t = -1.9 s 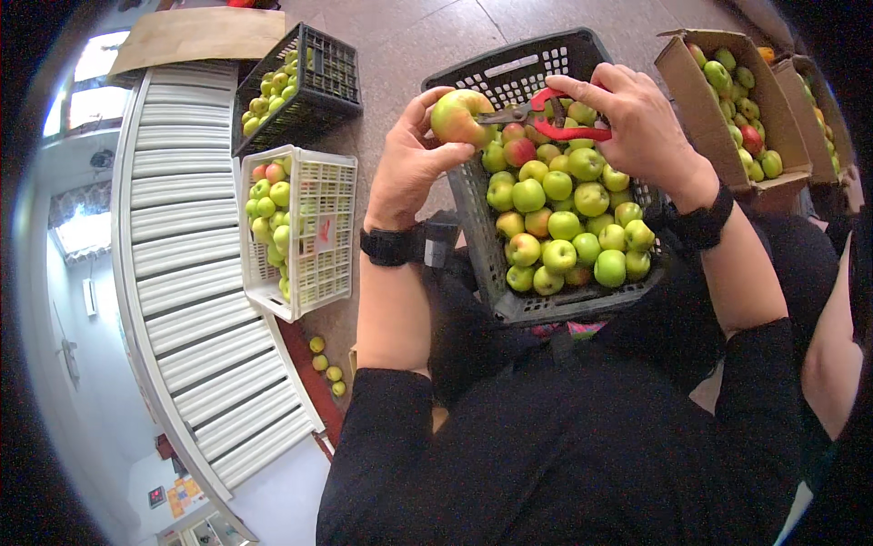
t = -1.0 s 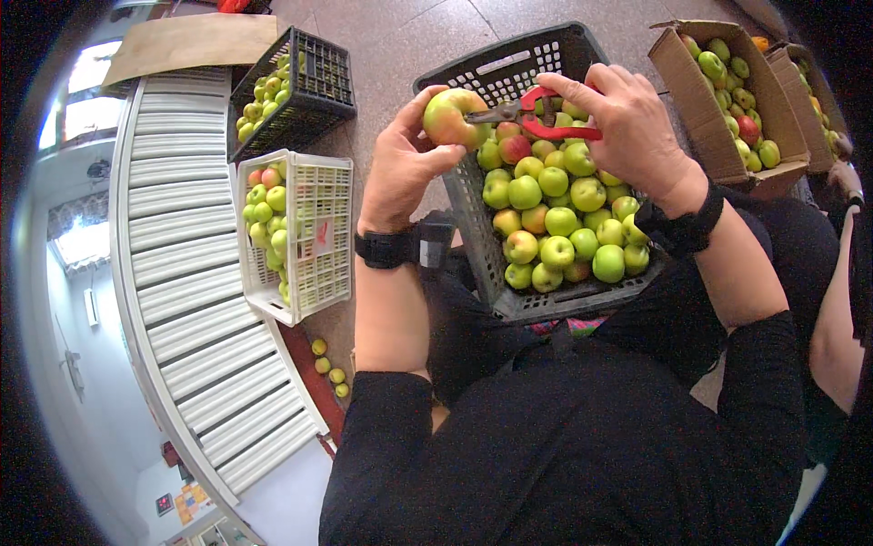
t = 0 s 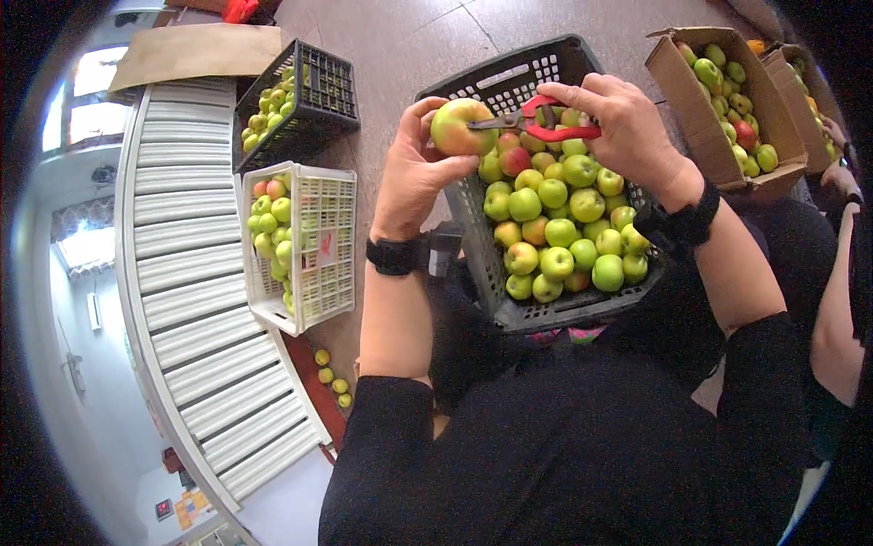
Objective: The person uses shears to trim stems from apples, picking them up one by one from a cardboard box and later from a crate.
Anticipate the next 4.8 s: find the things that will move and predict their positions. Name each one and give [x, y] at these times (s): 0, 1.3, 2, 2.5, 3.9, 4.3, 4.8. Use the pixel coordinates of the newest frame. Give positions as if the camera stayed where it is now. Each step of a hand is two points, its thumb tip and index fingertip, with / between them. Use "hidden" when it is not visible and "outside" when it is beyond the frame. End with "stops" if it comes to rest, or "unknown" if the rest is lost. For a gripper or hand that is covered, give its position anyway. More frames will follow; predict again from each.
red-handled shears: [532, 119] [512, 109] [519, 107] [522, 104] [523, 110] [517, 114] [562, 86]
green apple with red blush: [462, 128] [439, 115] [441, 116] [443, 116] [440, 113] [440, 117] [449, 115]
left hand: [478, 161]/[451, 99] [473, 131]/[427, 90] unknown
right hand: [586, 118]/[547, 84] [562, 135]/[541, 88] [577, 125]/[546, 77] [580, 116]/[545, 72] [557, 139]/[547, 91] [555, 141]/[544, 99] [569, 94]/[567, 72]

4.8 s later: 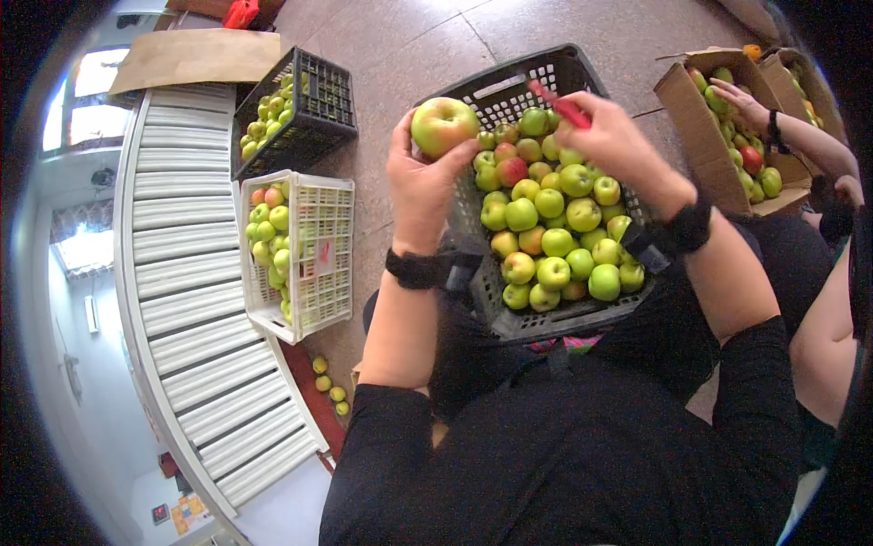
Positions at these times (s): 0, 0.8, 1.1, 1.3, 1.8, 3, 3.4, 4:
red-handled shears: [557, 104] [509, 140] [515, 151] [518, 145] [424, 134] [434, 93] [405, 106] [405, 106]
green apple with red blush: [443, 128] [418, 125] [409, 127] [327, 139] [294, 167] [298, 160] [316, 134] [501, 72]
left hand: [469, 137]/[433, 105] [377, 121]/[430, 99] [367, 124]/[408, 104] [300, 140]/[325, 125] [262, 179]/[290, 161] [268, 170]/[295, 155] [322, 127]/[314, 121] [446, 118]/[418, 89]
right hand: [564, 106]/[561, 84] [536, 161]/[532, 117] [529, 176]/[532, 139] [536, 149]/[540, 158] [459, 102]/[448, 138] [438, 65]/[445, 93] [453, 70]/[459, 88] [505, 49]/[497, 63]

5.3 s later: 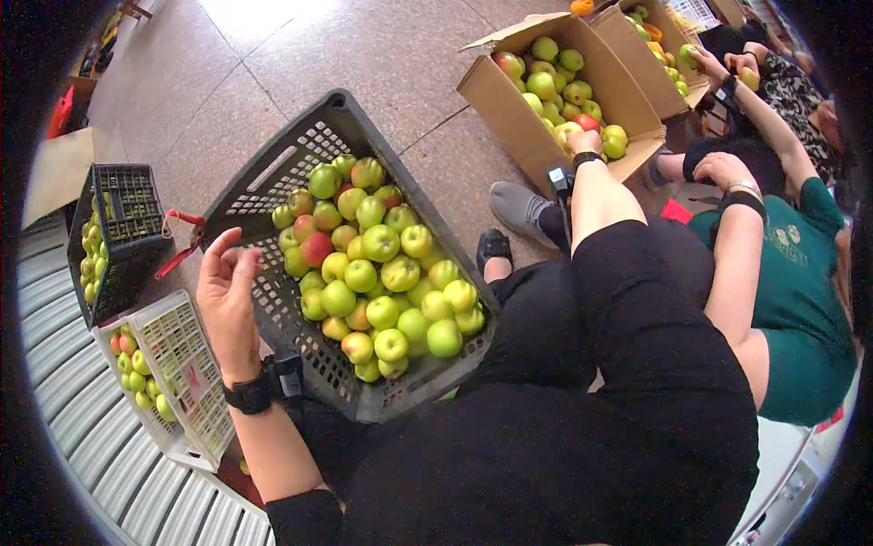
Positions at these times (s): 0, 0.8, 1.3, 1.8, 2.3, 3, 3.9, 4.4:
green apple: [381, 243] [381, 243] [389, 223] [292, 309] [272, 304] [296, 293] [501, 83] [587, 134]
left hand: [244, 248]/[238, 227] [240, 249]/[239, 233] [215, 271]/[231, 258] [309, 308]/[268, 224] [305, 307]/[288, 238] [264, 263]/[327, 250] [220, 248]/[267, 238] [220, 228]/[260, 222]
right hand: [566, 130]/[579, 135] [402, 69]/[400, 62] [398, 230]/[380, 198] [340, 305]/[291, 234] [321, 280]/[299, 261] [303, 300]/[297, 249] [485, 70]/[492, 65] [575, 131]/[592, 124]

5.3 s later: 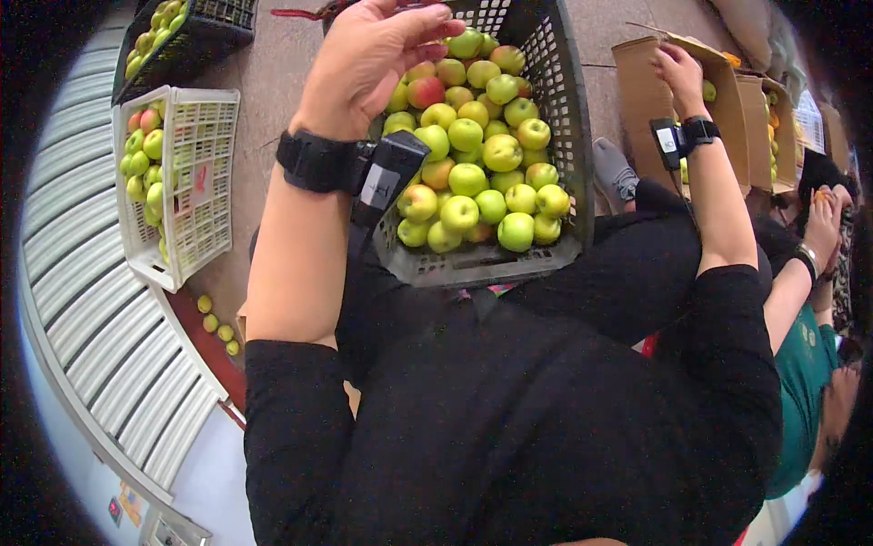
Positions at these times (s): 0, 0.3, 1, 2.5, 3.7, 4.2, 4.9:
yellow-green apple: [502, 152] [502, 152] [497, 92] [520, 50] [674, 108] [679, 107] hidden
green apple: [465, 135] [465, 135] [465, 135] [465, 135] [465, 135] [465, 135] [467, 113]
left hand: [426, 1]/outside outside [455, 27]/[451, 26] [473, 22]/[501, 45] [414, 3]/[448, 24] outside/[447, 12] outside
right hand: [647, 47]/[646, 42] [506, 136]/[510, 117] [500, 131]/[498, 50] [504, 73]/[528, 9] [666, 105]/[684, 107] [664, 97]/[673, 96] [463, 141]/[468, 110]

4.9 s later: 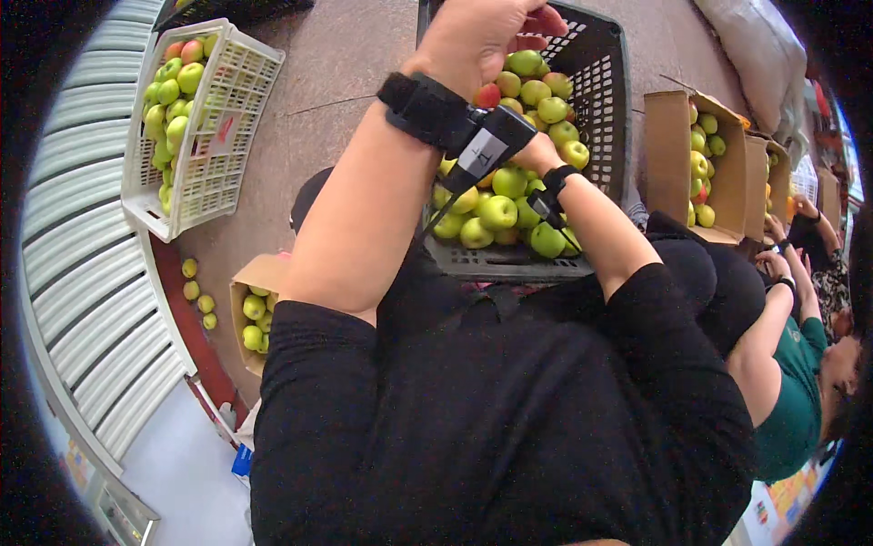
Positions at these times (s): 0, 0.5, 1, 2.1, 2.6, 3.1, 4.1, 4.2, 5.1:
red-handled shears: outside outside outside outside outside outside [611, 73] [624, 68] [612, 75]
green apple: [549, 113] [576, 86] [596, 92] outside outside outside [598, 51] [596, 50] [539, 19]
left hand: outside [561, 48]/[565, 58] [577, 53]/[595, 74] outside outside outside [577, 31]/[598, 37] [578, 31]/[599, 34] [526, 11]/outside
right hand: [501, 151]/[510, 124] [563, 108]/[594, 60] [584, 110]/[620, 63] [540, 46]/[547, 24] [448, 0]/outside outside [588, 92]/[611, 75] [601, 89]/[619, 81] [608, 110]/[633, 66]

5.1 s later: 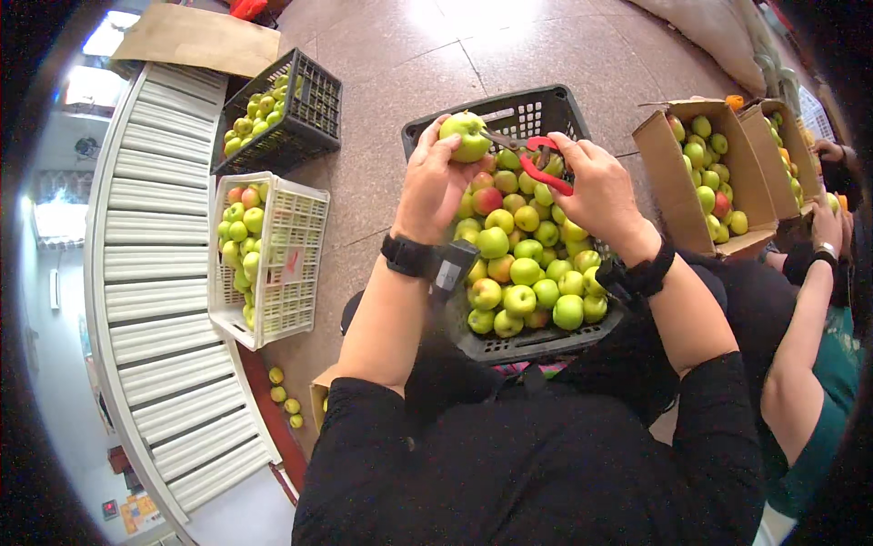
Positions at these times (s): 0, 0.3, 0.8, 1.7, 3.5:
red-handled shears: [532, 154] [528, 156] [529, 162] [621, 112] [490, 160]
green apple: [464, 136] [465, 132] [462, 132] [452, 141] [704, 175]
left hand: [455, 133]/[459, 111] [461, 133]/[457, 107] [464, 138]/[451, 107] [442, 127]/[467, 121] [482, 151]/[482, 131]
right hand: [557, 180]/[556, 131] [556, 183]/[553, 135] [554, 183]/[549, 141] [590, 120]/[595, 111] [692, 170]/[702, 167]

